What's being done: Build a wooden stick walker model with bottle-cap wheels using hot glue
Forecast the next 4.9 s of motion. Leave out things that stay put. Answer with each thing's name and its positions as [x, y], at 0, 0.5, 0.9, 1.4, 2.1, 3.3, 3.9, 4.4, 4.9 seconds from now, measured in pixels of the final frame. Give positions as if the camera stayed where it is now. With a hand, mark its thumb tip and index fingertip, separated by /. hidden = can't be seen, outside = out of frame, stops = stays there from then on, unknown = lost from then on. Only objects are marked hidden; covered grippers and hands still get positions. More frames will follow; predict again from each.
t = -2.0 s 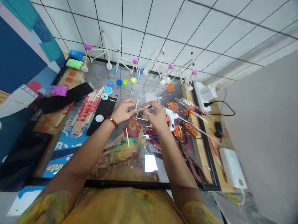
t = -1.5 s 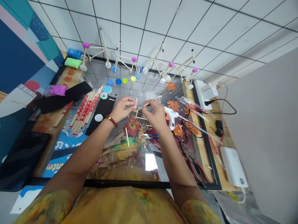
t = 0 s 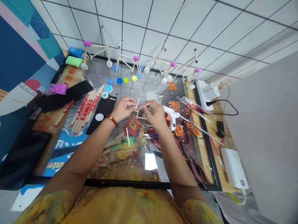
left hand: [137, 107]/[138, 108] [137, 107]/[138, 108] [137, 107]/[138, 108] [137, 107]/[138, 108] [129, 109]/[138, 100] [136, 106]/[136, 108] [137, 106]/[137, 107] stops
right hand: [142, 106]/[141, 108] [142, 106]/[141, 108] [142, 106]/[141, 108] [142, 106]/[141, 107] [142, 111]/[146, 97] [140, 106]/[139, 108] stops

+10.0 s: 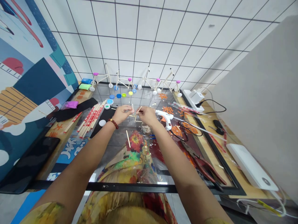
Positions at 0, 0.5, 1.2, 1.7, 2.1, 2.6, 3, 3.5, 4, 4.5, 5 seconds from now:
left hand: [135, 111]/[134, 113] [135, 111]/[134, 113] [135, 111]/[134, 113] [136, 111]/[134, 113] [136, 111]/[134, 113] [136, 112]/[134, 113] [136, 111]/[134, 113] [134, 112]/[134, 110] [124, 111]/[130, 102] [121, 110]/[125, 101] [121, 110]/[125, 101]
right hand: [137, 113]/[135, 113] [137, 112]/[135, 113] [137, 113]/[135, 113] [137, 112]/[135, 113] [137, 113]/[135, 113] [137, 113]/[135, 113] [138, 112]/[135, 113] [136, 114]/[135, 112] [147, 111]/[144, 108] [151, 109]/[146, 108] [151, 110]/[146, 110]

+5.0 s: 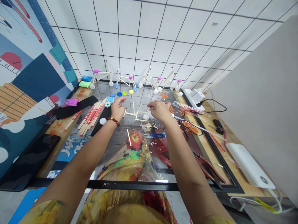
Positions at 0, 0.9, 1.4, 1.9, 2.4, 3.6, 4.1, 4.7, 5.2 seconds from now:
wooden stick walker frame: [136, 115] [136, 115] [136, 115] [136, 115] [136, 116] [135, 105] [140, 101] [137, 101] [136, 111]
left hand: [122, 108]/[126, 99] [131, 105]/[134, 101] [129, 107]/[135, 102] [120, 105]/[124, 97] [120, 105]/[125, 97] [119, 100]/[119, 96] [127, 99]/[127, 97] [130, 96]/[130, 94] [115, 99]/[113, 98]
right hand: [152, 109]/[147, 108] [152, 109]/[147, 109] [151, 110]/[146, 110] [148, 110]/[145, 111] [140, 112]/[140, 114] [142, 103]/[142, 103] [139, 103]/[140, 104] [140, 102]/[142, 104] [137, 111]/[140, 113]

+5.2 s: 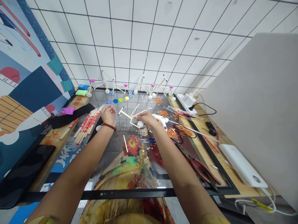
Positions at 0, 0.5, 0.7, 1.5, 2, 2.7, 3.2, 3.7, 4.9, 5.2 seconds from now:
wooden stick walker frame: [131, 118] [130, 122] [130, 122] [130, 122] [130, 122] [130, 122] [130, 122] [129, 122] stops
white hot glue gun: [162, 121] [162, 121] [162, 121] [162, 121] [162, 121] [162, 121] [160, 121] hidden [139, 126] [136, 125]
left hand: [111, 107]/[110, 105] [113, 107]/[111, 106] [113, 109]/[111, 106] [114, 109]/[112, 106] [114, 110]/[112, 106] [116, 110]/[119, 103] [124, 123]/[127, 120] [123, 123]/[124, 124] [124, 124]/[124, 125] [124, 125]/[124, 125]
right hand: [133, 117]/[136, 119] [135, 119]/[135, 121] [137, 117]/[134, 118] [134, 114]/[136, 116] [133, 111]/[137, 110] [173, 122]/[172, 122] [160, 123]/[166, 128] unknown

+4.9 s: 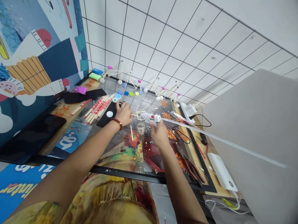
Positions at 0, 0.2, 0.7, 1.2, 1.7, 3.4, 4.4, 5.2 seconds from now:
white hot glue gun: [151, 118] [149, 117] [147, 117] [148, 117] [148, 117] [147, 118] [152, 119] [177, 110]
left hand: [133, 115]/[132, 116] [133, 116]/[132, 116] [133, 116]/[132, 116] [133, 115]/[132, 116] [133, 115]/[132, 116] [133, 115]/[132, 116] [133, 115]/[132, 116] [126, 108]/[130, 104]
right hand: [152, 123]/[153, 121] [150, 122]/[151, 120] [149, 122]/[150, 120] [149, 122]/[151, 121] [148, 122]/[150, 121] [148, 124]/[149, 122] [151, 124]/[152, 120] [174, 113]/[176, 111]

